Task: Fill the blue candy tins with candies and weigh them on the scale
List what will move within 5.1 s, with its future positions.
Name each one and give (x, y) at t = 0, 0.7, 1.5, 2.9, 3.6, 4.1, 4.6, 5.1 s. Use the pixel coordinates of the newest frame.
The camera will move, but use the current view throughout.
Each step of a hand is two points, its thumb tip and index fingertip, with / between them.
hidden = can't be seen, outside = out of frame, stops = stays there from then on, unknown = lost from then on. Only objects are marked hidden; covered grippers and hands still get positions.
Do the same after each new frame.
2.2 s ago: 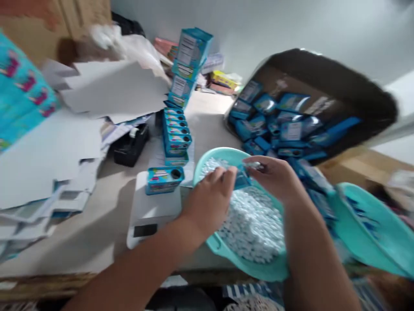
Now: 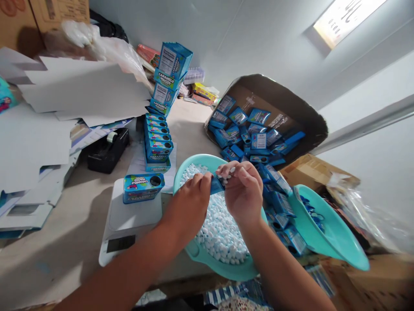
blue candy tin: (215, 184) (215, 185) (216, 184) (214, 184) (214, 184) (205, 185) (213, 178) (219, 172)
left hand: (201, 194)/(211, 177) (199, 194)/(211, 179) (201, 195)/(213, 178) (199, 194)/(211, 178) (200, 196)/(210, 178) (143, 164)/(144, 151) (107, 163)/(106, 149) (111, 167)/(105, 147)
right hand: (239, 169)/(235, 179) (251, 172)/(235, 190) (219, 166)/(224, 179) (217, 180)/(222, 176) (214, 179)/(214, 165) (213, 175)/(209, 166) unknown

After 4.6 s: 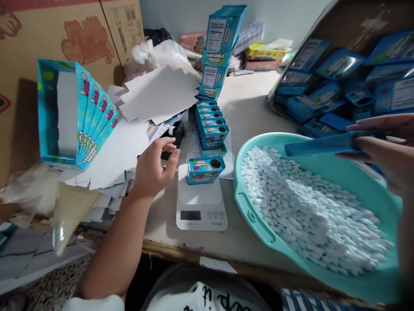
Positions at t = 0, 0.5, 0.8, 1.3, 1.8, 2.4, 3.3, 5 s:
blue candy tin: (292, 162) (303, 154) (306, 156) (322, 149) (316, 154) (308, 163) (315, 160) hidden
left hand: (176, 151)/(173, 140) (178, 154)/(173, 139) (179, 154)/(174, 140) (178, 153)/(175, 143) (179, 153)/(177, 143) (180, 154)/(180, 144) (181, 156)/(183, 148) (179, 154)/(182, 148)

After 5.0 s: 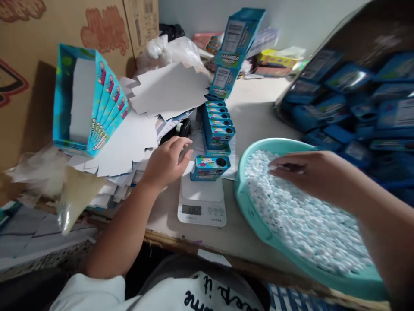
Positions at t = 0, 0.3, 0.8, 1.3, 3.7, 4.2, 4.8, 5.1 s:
pinch of white candies: hidden (245, 150) (221, 150) (223, 155) hidden hidden hidden hidden
left hand: (188, 150)/(191, 144) (190, 148)/(190, 141) (197, 153)/(199, 148) (200, 156)/(201, 153) (229, 179)/(236, 169) (217, 173)/(228, 162) (200, 157)/(200, 139) (195, 153)/(198, 140)
right hand: (270, 169)/(269, 173) (240, 153)/(240, 155) (210, 158)/(213, 153) (214, 158)/(213, 152) unknown

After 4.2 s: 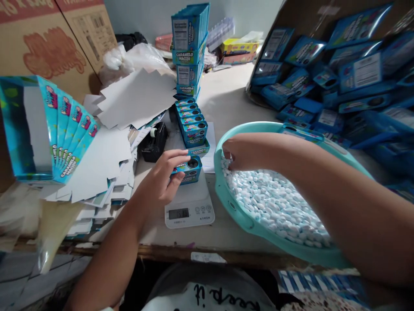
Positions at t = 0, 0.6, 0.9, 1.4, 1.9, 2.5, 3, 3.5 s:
pinch of white candies: hidden hidden hidden (222, 145) (209, 151) (190, 161) (189, 160) (181, 161)
left hand: (183, 172)/(191, 159) (161, 161)/(160, 142) (156, 158)/(158, 144) (154, 157)/(163, 147) (160, 159)/(168, 148) (164, 159)/(168, 149) (164, 158)/(167, 149) (172, 164)/(177, 160)
right hand: (234, 164)/(229, 160) (237, 163)/(235, 166) (237, 154)/(234, 159) (226, 144)/(227, 150) unknown

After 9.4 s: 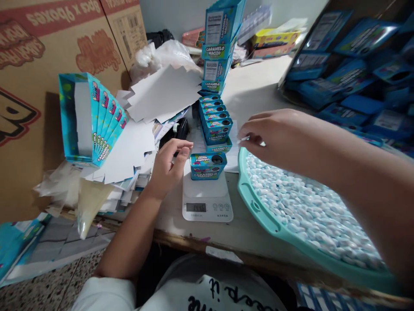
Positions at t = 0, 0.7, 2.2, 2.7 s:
right hand: (240, 141)/(240, 150) (222, 154)/(218, 162) (226, 153)/(212, 157) (238, 142)/(222, 147)

